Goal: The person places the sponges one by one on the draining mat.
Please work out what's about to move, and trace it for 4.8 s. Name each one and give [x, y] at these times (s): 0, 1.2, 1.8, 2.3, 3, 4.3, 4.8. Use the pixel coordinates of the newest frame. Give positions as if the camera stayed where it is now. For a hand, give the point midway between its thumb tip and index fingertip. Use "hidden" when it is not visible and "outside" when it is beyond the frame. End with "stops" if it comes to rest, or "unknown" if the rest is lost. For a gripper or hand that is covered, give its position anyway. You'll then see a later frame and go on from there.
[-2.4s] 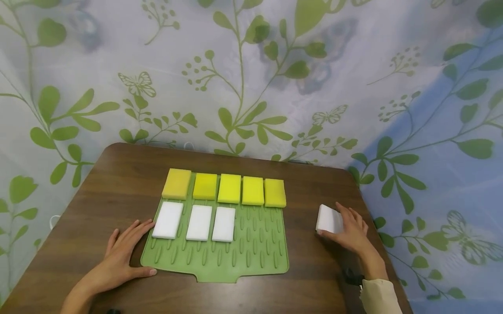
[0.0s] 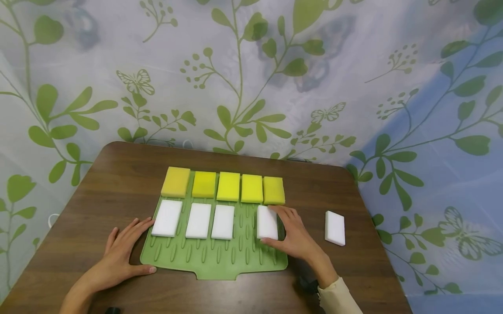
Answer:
white rectangular sponge: [267, 223] [248, 224] stops
white rectangular sponge: [335, 228] [335, 228] [335, 228] [335, 228] [334, 227] [328, 229] [307, 224]
right hand: [268, 224] [248, 225] [250, 227] [271, 224] [329, 222] [333, 228] [311, 225]

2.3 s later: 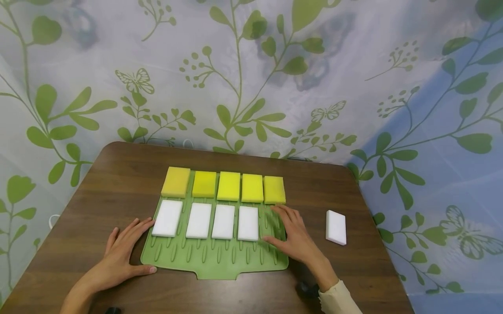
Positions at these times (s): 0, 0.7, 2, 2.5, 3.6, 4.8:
white rectangular sponge: [336, 227] [334, 226] [328, 228] [307, 223] [274, 225] [273, 226]
right hand: [271, 223] [329, 221] [334, 227] [311, 224] [275, 227] [276, 227]

